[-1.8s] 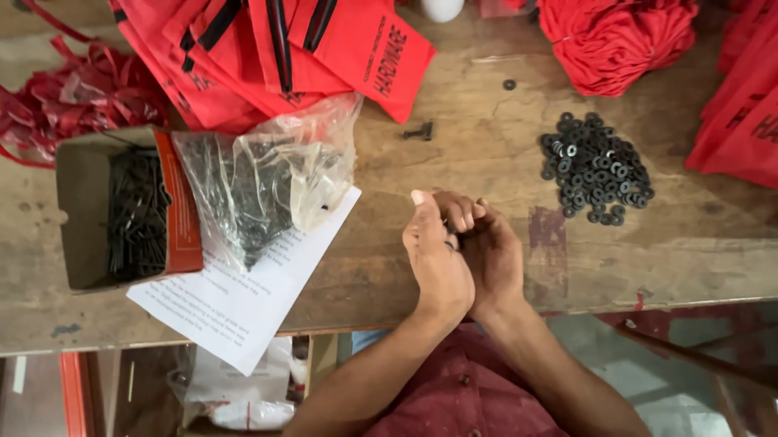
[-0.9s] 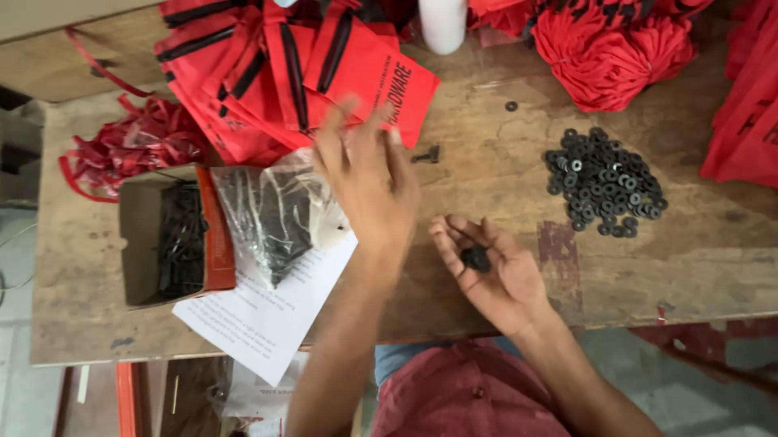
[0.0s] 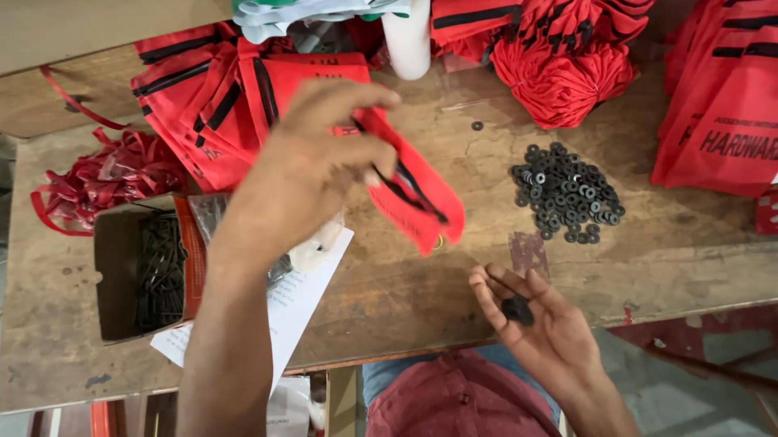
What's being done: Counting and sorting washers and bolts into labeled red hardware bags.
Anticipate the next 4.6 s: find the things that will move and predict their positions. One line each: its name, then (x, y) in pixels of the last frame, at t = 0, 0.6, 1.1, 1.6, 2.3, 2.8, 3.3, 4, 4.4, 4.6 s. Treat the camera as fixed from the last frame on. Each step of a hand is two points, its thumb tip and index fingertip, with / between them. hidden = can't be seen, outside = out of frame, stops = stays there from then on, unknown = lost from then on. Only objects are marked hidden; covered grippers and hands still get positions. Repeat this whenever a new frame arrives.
bunch of black washers: (517, 310) (636, 287) (551, 269) hidden hidden hidden hidden hidden hidden hidden
red hardware zipper bag: (411, 185) (479, 257) (475, 260) (479, 262) (479, 255) (475, 212) (659, 227) (677, 199) stops
left hand: (346, 174)/(385, 171) (486, 250)/(510, 242) (501, 251)/(517, 244) (497, 243)/(517, 237) (470, 235)/(493, 225) (440, 219)/(455, 206) (556, 263)/(560, 241) (480, 292)/(481, 273) (476, 289)/(479, 278) (476, 290)/(479, 279)
right hand: (533, 273)/(493, 274) (658, 245)/(602, 245) (569, 227)/(536, 235) (576, 189)/(488, 227) (555, 165)/(470, 212) (596, 252)/(639, 190) (657, 246)/(661, 240) (716, 235)/(727, 209) (579, 230)/(592, 213) (582, 222)/(588, 215)

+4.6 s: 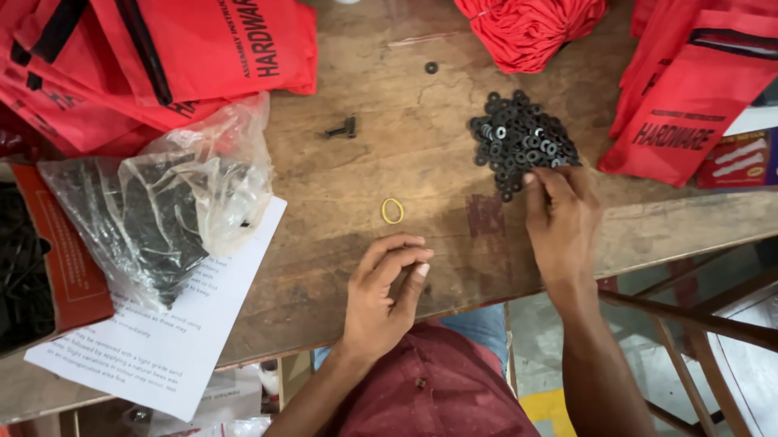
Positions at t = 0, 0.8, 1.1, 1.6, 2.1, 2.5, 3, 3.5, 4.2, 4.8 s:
bunch of black washers: hidden (403, 246) (404, 244) (398, 244) (395, 244) (385, 240) stops
left hand: (422, 264)/(425, 253) (379, 237)/(408, 216) (400, 247)/(408, 219) (387, 249)/(397, 216) (387, 247)/(393, 216) (336, 242)/(377, 203) (316, 241)/(375, 202) stops
right hand: (530, 180)/(536, 171) (443, 216)/(442, 222) (465, 217)/(463, 220) (467, 218)/(465, 220) (462, 218)/(460, 220) (458, 219)/(454, 217) (425, 245)/(421, 239) (460, 229)/(452, 240) (492, 187)/(495, 173) (498, 159)/(500, 158)

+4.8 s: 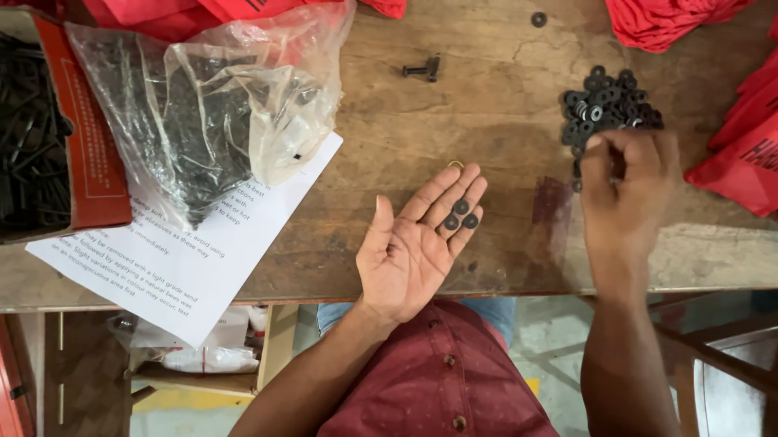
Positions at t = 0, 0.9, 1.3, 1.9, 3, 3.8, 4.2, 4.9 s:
bunch of black washers: (461, 216) (467, 213) (468, 214) (465, 212) (471, 211) (471, 206) (473, 208) (481, 213)
left hand: (377, 195)/(456, 168) (382, 192)/(467, 173) (382, 193)/(468, 174) (380, 192)/(465, 173) (382, 190)/(469, 172) (377, 185)/(464, 169) (375, 186)/(465, 169) (384, 187)/(474, 178)
right hand: (599, 147)/(601, 147) (524, 217)/(528, 207) (503, 224)/(509, 210) (518, 227)/(524, 215) (552, 182)/(560, 178) (588, 200)/(591, 189) (581, 175)/(594, 160) (503, 186)/(502, 170)

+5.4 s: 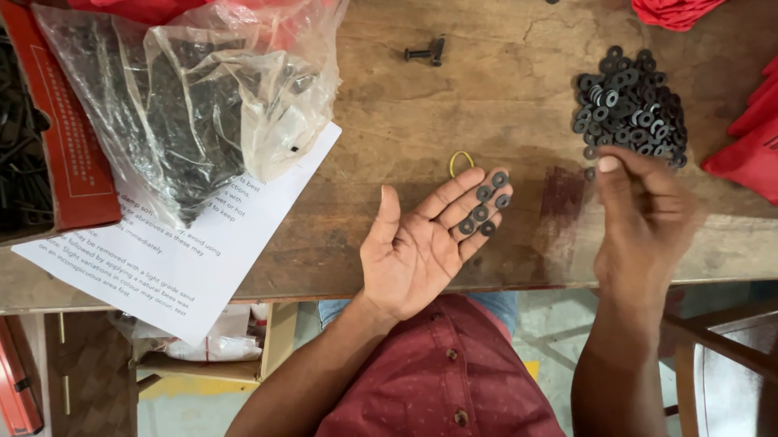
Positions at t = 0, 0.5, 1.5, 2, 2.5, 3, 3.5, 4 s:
left hand: (383, 184)/(481, 174) (381, 186)/(478, 175) (380, 183)/(478, 173) (378, 184)/(476, 174) (382, 185)/(473, 187) (381, 186)/(480, 177) stops
right hand: (601, 165)/(599, 159) (599, 142)/(612, 126) (609, 122)/(626, 107) (609, 133)/(626, 113) (463, 216)/(470, 180) (608, 213)/(619, 203) (609, 172)/(619, 159) (594, 144)/(597, 135)

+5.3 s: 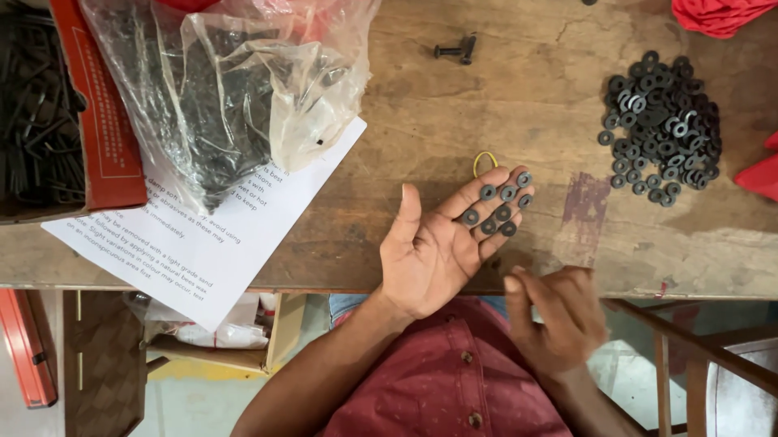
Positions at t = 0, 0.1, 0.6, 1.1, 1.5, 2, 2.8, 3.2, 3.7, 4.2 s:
bunch of black washers: (500, 204) (500, 204) (508, 195) (514, 196) (506, 190) (515, 189) (516, 176) (509, 191) (510, 182) (496, 204)
left hand: (400, 181)/(505, 173) (400, 182)/(506, 173) (400, 182)/(509, 179) (410, 175)/(510, 169) (398, 171)/(499, 162) (407, 166)/(512, 159) stops
right hand: (513, 273)/(522, 269) (496, 276)/(507, 269) (470, 232)/(479, 211) outside outside (687, 163)/(707, 155) (498, 208)/(508, 190) (540, 229)/(553, 219) (496, 207)/(498, 186) (512, 184)/(520, 165)

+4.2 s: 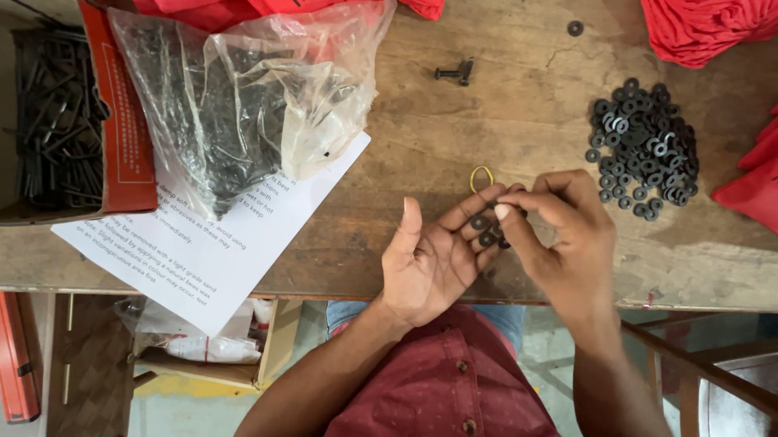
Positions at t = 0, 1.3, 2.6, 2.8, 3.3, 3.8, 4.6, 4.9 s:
bunch of black washers: (489, 229) (501, 218) (499, 218) (500, 220) (497, 219) (494, 219) (523, 220) (515, 215)
left hand: (402, 194)/(501, 191) (401, 199)/(501, 195) (399, 200)/(500, 194) (402, 199)/(501, 193) (397, 198)/(500, 190) (394, 198)/(495, 191) (486, 191)/(535, 209) (533, 188)/(542, 201)
right hand: (503, 210)/(511, 193) (497, 276)/(495, 223) (498, 270)/(496, 211) (526, 277)/(530, 219) (516, 280)/(511, 227) (504, 291)/(491, 248) (565, 207)/(529, 184) (533, 190)/(496, 174)

